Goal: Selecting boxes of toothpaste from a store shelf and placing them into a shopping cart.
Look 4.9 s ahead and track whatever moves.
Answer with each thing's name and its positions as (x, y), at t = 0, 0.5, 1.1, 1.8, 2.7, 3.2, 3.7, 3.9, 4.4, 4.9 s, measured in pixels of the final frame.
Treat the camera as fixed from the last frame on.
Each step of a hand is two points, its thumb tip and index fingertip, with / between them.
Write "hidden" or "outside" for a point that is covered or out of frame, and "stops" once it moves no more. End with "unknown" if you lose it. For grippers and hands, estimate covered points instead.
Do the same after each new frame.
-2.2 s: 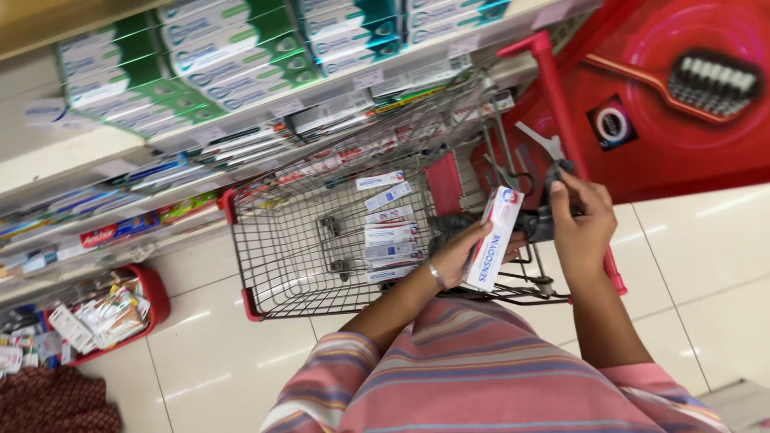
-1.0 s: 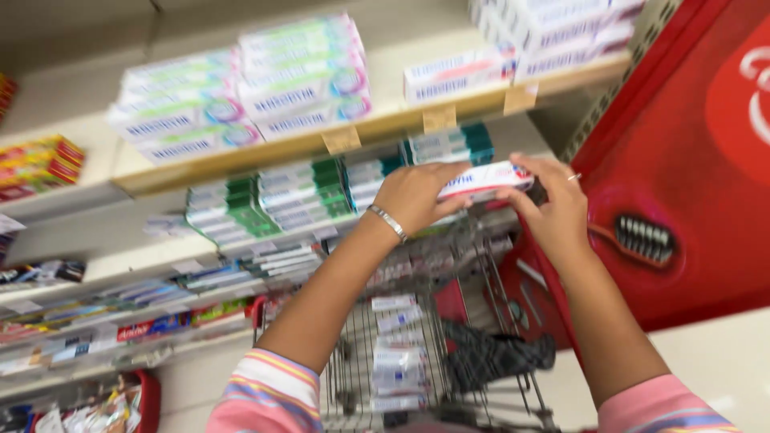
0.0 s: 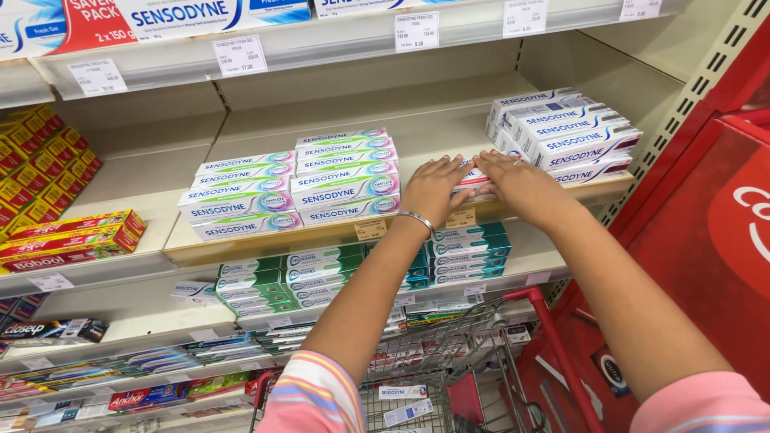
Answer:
dark plaid cloth: outside outside outside outside outside outside (509, 427) outside outside outside
white and red Sensodyne box: (474, 176) (468, 172) (473, 167) (478, 156) hidden hidden hidden hidden hidden hidden
left hand: (472, 195)/(470, 163) (459, 164)/(454, 147) (443, 162)/(444, 143) (457, 287)/(452, 258) outside outside outside outside (425, 427)/(446, 425) (421, 424)/(442, 431)
right hand: (487, 190)/(480, 158) (486, 188)/(482, 156) (488, 184)/(487, 152) (460, 282)/(448, 261) outside outside outside (562, 432)/(557, 427) outside outside

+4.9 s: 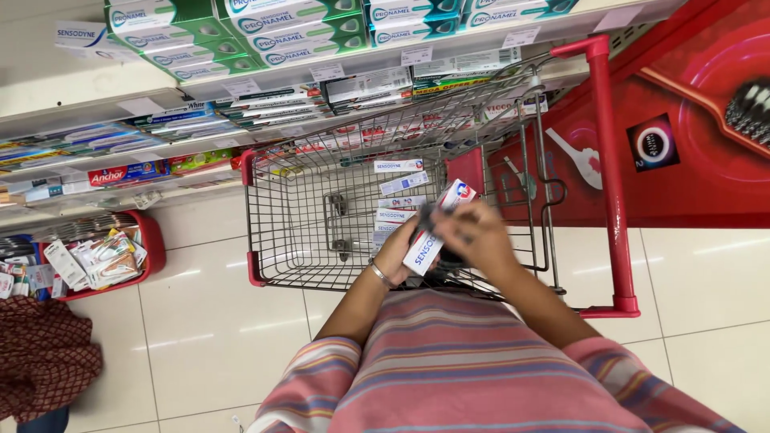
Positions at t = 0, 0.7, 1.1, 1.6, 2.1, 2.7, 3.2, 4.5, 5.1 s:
dark plaid cloth: (448, 235) (442, 234) (458, 221) (447, 238) (462, 229) (444, 248) (465, 234) (521, 240) (523, 258)
white and red Sensodyne box: (438, 227) (425, 214) (424, 219) (428, 211) (436, 223) (434, 226) (435, 238) (525, 251) (514, 207)
left hand: (416, 215)/(436, 220) (415, 208)/(434, 208) (411, 205)/(436, 215) (417, 204)/(434, 203) (419, 206)/(443, 216) (420, 212)/(438, 213) (429, 219)/(447, 223) (530, 241)/(540, 240) (521, 219)/(519, 194)
right hand: (437, 244)/(434, 233) (436, 260)/(420, 240) (437, 252)/(420, 236) (437, 271)/(418, 249) (438, 268)/(419, 250) (447, 267)/(431, 245) (470, 224)/(460, 199) (578, 234)/(589, 214) (556, 212)/(592, 161)

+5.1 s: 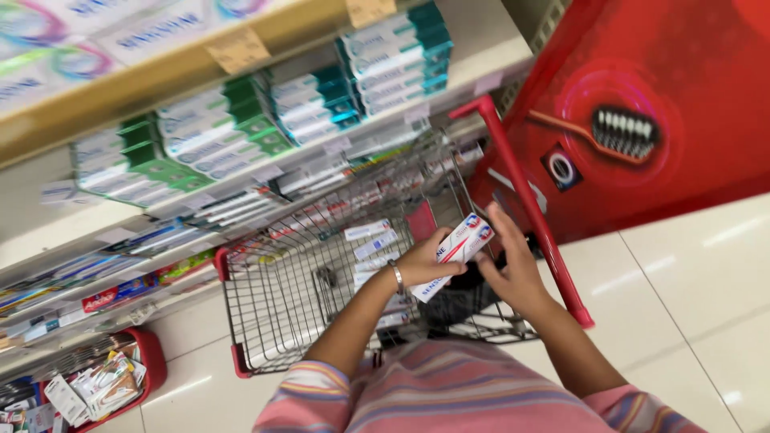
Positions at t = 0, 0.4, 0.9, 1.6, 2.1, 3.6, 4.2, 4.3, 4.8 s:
white and red Sensodyne box: (452, 255) (419, 77) outside outside outside outside hidden hidden hidden
left hand: (463, 264)/(460, 241) (409, 108)/(411, 55) (392, 5)/outside outside outside (373, 119)/(342, 67) (370, 316)/(356, 308) (370, 323)/(354, 317) (367, 308)/(359, 306)
right hand: (481, 253)/(493, 206) (449, 102)/(447, 65) outside outside outside (359, 22)/outside (410, 304)/(408, 300) (409, 306)/(403, 300) (407, 311)/(406, 304)

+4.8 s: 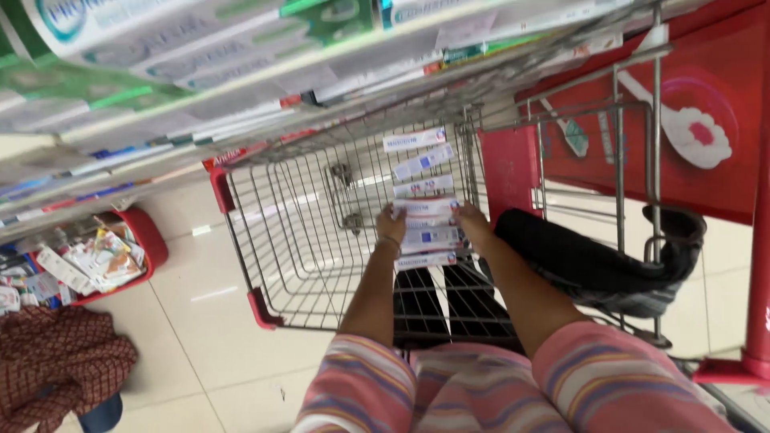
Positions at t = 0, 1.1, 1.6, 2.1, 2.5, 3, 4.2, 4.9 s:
dark plaid cloth: (596, 267) (586, 249) (498, 294) (530, 294) (524, 289) (507, 308) (516, 298) (522, 285)
white and red Sensodyne box: (426, 210) (554, 301) (525, 254) (521, 268) (523, 291) (510, 269) (512, 273) (493, 277)
left hand: (406, 208)/(395, 202) (498, 257)/(526, 253) (459, 225)/(490, 223) (448, 231)/(494, 225) (467, 252)/(497, 229) (473, 233)/(497, 235) (481, 236)/(507, 248) (461, 234)/(488, 231)
right hand: (452, 221)/(452, 211) (647, 217)/(628, 207) (502, 316)/(507, 281) (494, 320)/(488, 307) (509, 293)/(506, 274) (496, 307)/(486, 293) (507, 283)/(510, 278) (489, 308)/(486, 286)

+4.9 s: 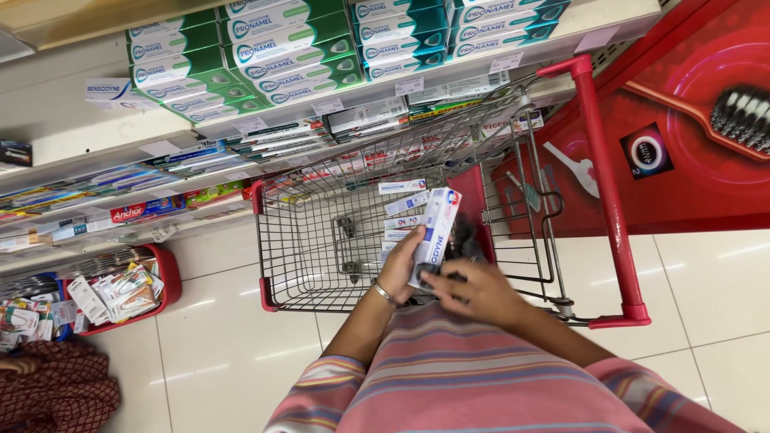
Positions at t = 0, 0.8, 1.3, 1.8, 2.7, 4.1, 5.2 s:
dark plaid cloth: (460, 250) (537, 249) (505, 253) (511, 254) stops
white and red Sensodyne box: (436, 237) (508, 262) (511, 254) (478, 222) outside outside outside
left hand: (419, 226)/(439, 227) (508, 270)/(525, 245) (509, 260)/(526, 248) (468, 210)/(496, 221) outside outside outside
right hand: (442, 279)/(438, 260) (590, 219)/(602, 211) (549, 256)/(546, 240) (513, 222)/(512, 193) outside outside outside

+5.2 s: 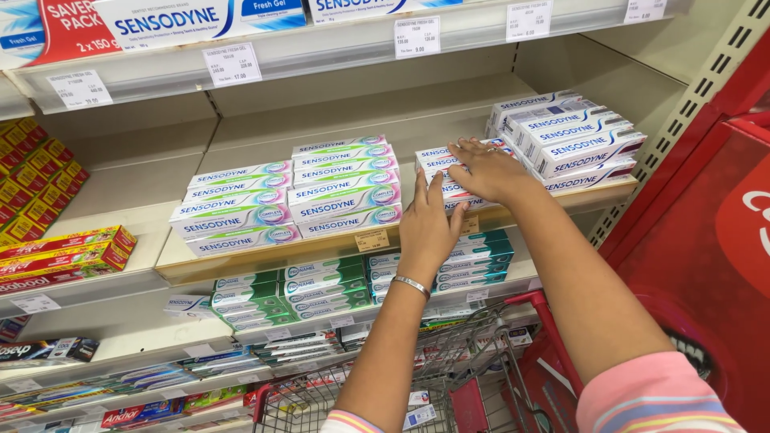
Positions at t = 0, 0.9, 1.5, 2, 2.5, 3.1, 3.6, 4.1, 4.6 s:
white and red Sensodyne box: hidden hidden outside outside outside outside outside outside (443, 422)
left hand: (465, 204)/(437, 173) outside outside outside outside outside outside outside (425, 429)/(437, 412)
right hand: (455, 170)/(455, 145) outside outside outside outside outside/(540, 413) outside/(471, 417) (476, 432)/(479, 401) outside

